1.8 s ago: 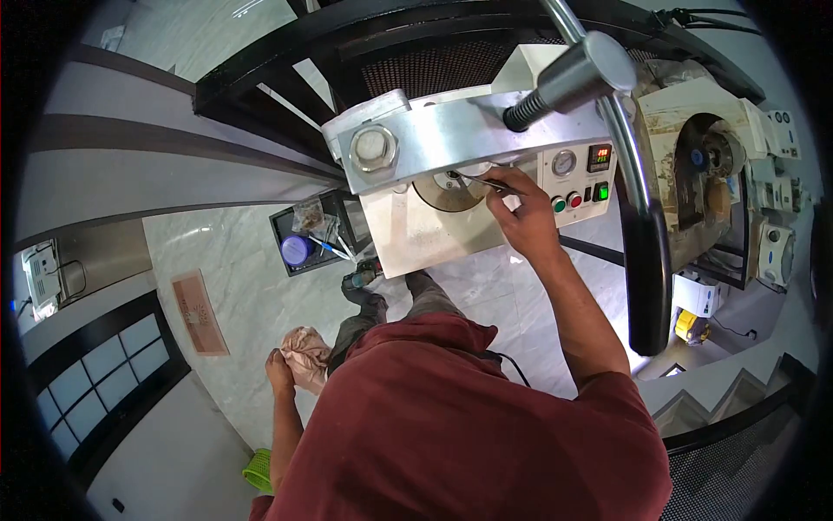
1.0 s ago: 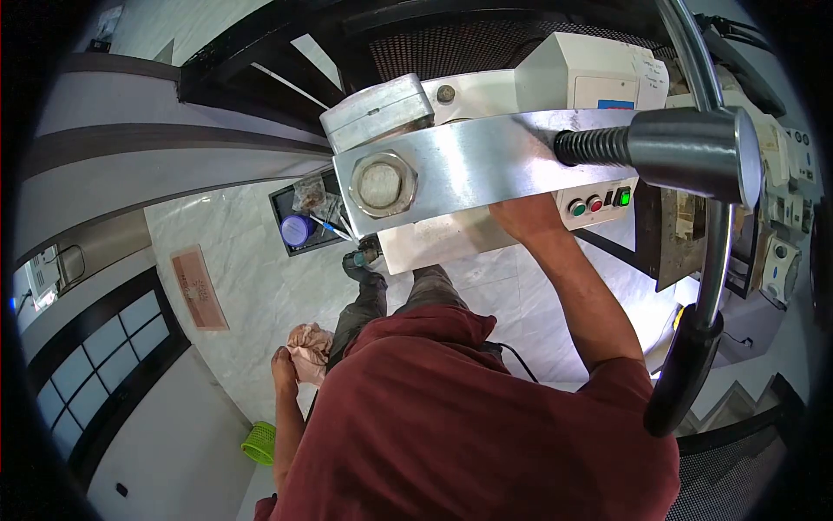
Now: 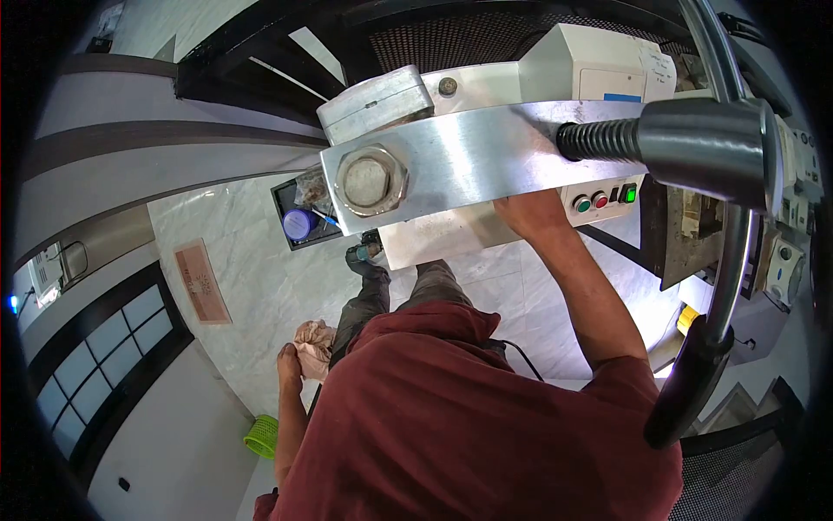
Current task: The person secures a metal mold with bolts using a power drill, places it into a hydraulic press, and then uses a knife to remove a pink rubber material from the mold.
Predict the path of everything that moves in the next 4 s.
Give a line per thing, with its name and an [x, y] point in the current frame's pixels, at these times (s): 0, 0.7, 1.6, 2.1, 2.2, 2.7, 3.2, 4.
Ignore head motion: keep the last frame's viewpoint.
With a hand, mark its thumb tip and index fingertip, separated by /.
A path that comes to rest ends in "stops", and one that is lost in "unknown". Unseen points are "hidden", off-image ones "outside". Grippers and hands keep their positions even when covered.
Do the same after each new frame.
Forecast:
left hand: [291, 346]/[298, 354] [293, 348]/[299, 356] [293, 349]/[300, 357] [294, 346]/[301, 354] [294, 347]/[302, 355] [295, 345]/[301, 353] [295, 346]/[301, 355] [318, 354]/[323, 344]

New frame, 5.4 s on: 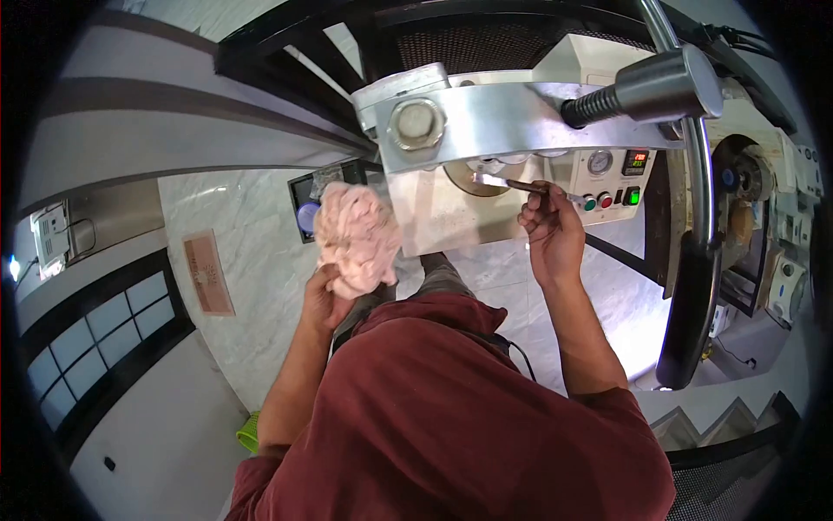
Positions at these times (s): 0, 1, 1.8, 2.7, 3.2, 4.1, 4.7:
pink cloth: [357, 238] [255, 215] [300, 240] [314, 234] [265, 250] [187, 327] [187, 330]
metal knife: [514, 185] [534, 201] hidden hidden [323, 308] [194, 373] [219, 339]
left hand: [336, 267]/[349, 234] [246, 227]/[255, 203] [277, 273]/[287, 237] [282, 270]/[296, 231] [255, 312]/[261, 247] [189, 353]/[179, 296] [190, 342]/[178, 308]
right hand: [562, 190]/[540, 186] [540, 210]/[533, 197] [504, 163]/[500, 141] [518, 178]/[522, 159] [361, 333]/[344, 313] [187, 359]/[167, 354] [208, 341]/[196, 328]

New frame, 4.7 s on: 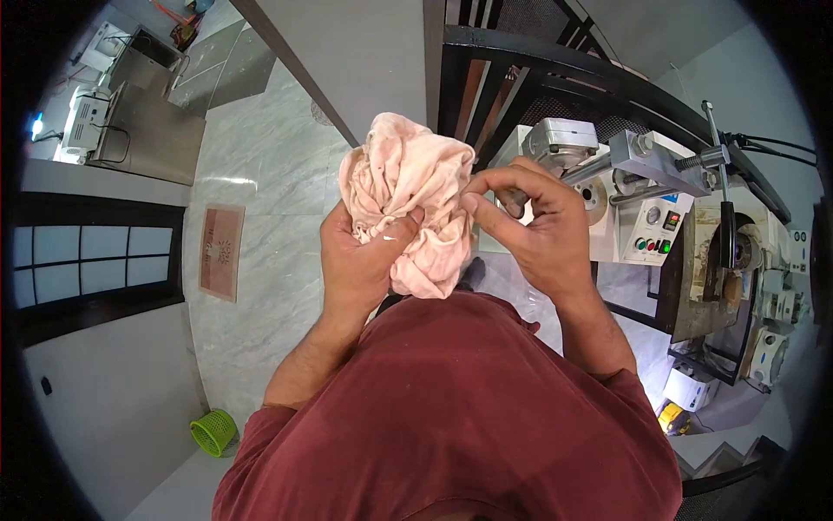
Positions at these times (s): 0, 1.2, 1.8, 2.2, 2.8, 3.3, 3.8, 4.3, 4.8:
pink cloth: [409, 202] [410, 198] [412, 203] [419, 215] [395, 187] [366, 174] [395, 203] [415, 209] [438, 228]
metal knife: [515, 201] [507, 203] [489, 216] [521, 221] [530, 230] [536, 237] [528, 208] [524, 200] [534, 198]
left hand: [414, 212]/[404, 178] [410, 206]/[405, 180] [411, 215]/[407, 189] [398, 226]/[399, 196] [411, 273]/[365, 161] [373, 208]/[313, 150] [375, 194]/[332, 148] [439, 228]/[391, 151] [432, 217]/[430, 177]
right hand: [472, 209]/[474, 189] [464, 216]/[468, 196] [468, 229]/[469, 219] [487, 226]/[489, 231] [471, 248]/[473, 221] [489, 244]/[501, 201] [480, 216]/[484, 199] [465, 210]/[463, 196] [477, 203]/[478, 188]

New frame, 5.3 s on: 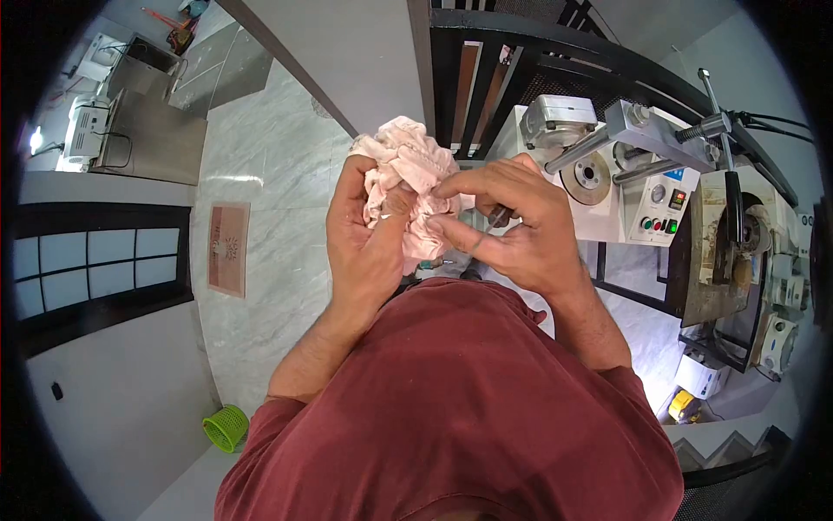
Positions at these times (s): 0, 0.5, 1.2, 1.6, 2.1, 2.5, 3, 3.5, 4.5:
pink cloth: [411, 185] [420, 188] [412, 206] [434, 163] [437, 178] [424, 174] [433, 204] [409, 164] [439, 221]
metal knife: [500, 215] [502, 186] [533, 184] [496, 169] [573, 157] [526, 172] [500, 152] [488, 184] [542, 191]
left hand: [408, 182]/[401, 163] [418, 185]/[406, 163] [329, 140]/[319, 152] [434, 182]/[416, 202] [336, 171]/[338, 201] [365, 169]/[358, 134] [416, 152]/[411, 159] [405, 120]/[401, 139] [391, 160]/[409, 177]
right hand: [443, 227]/[445, 192] [447, 206]/[472, 196] [481, 182]/[505, 218] [458, 164]/[440, 171] [524, 137]/[493, 142] [486, 170]/[438, 166] [470, 144]/[449, 168] [439, 187]/[452, 188] [479, 183]/[485, 161]

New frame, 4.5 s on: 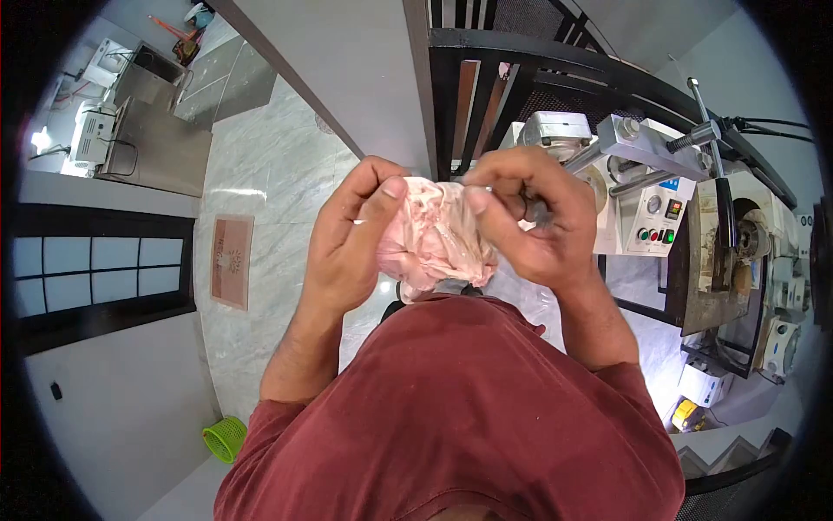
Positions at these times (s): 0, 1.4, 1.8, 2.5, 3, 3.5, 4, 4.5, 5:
pink cloth: [436, 234] [423, 195] [441, 213] [479, 252] [474, 215] [459, 219] [511, 189] [474, 195] [452, 214]
metal knife: [531, 206] [468, 171] [485, 160] [494, 210] [497, 211] [492, 206] [566, 218] [524, 180] [477, 174]
left hand: [391, 178]/[409, 194] [394, 141]/[407, 140] [420, 176]/[418, 164] [472, 244]/[470, 229] [456, 236]/[448, 236] [447, 238]/[437, 242] [351, 238]/[344, 245] [468, 177]/[459, 163] [471, 135]/[452, 161]
right hand: [472, 200]/[478, 178] [431, 181]/[451, 168] [452, 170]/[444, 170] [482, 236]/[475, 237] [477, 226]/[464, 228] [467, 224]/[461, 224] [536, 170]/[535, 168] [482, 174]/[481, 178] [459, 186]/[458, 216]

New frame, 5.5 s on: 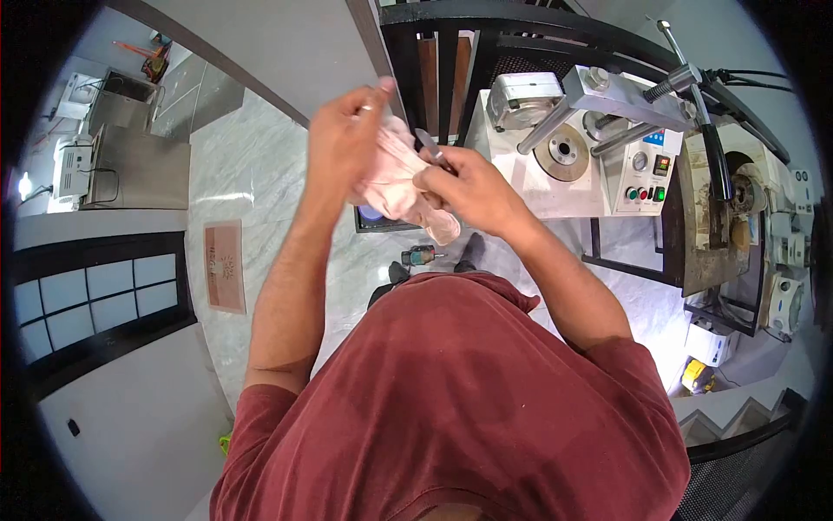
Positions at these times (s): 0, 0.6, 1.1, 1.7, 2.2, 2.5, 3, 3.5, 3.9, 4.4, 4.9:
pink cloth: [397, 176] [393, 169] [415, 167] [396, 178] [388, 178] [378, 171] [371, 203] [378, 188] [367, 159] [300, 138] [388, 150]
metal knife: [435, 151] [463, 132] [470, 113] [460, 149] [473, 175] [480, 190] [428, 198] [416, 181] [457, 214] [478, 181] [467, 107]
left hand: [396, 89]/[384, 122] [379, 109]/[388, 123] [390, 129]/[396, 145] [359, 106]/[357, 149] [320, 99]/[338, 135] [320, 101]/[359, 126] [379, 139]/[384, 134] [392, 150]/[387, 138] [318, 109]/[320, 109] [256, 91]/[299, 73] [343, 116]/[337, 101]
right hand: [423, 175]/[428, 190] [416, 148]/[419, 123] [432, 118]/[424, 105] [424, 160]/[422, 179] [466, 154]/[468, 177] [441, 170]/[448, 157] [396, 204]/[396, 175] [403, 198]/[412, 175] [432, 215]/[451, 209] [466, 189]/[460, 163] [418, 124]/[426, 116]

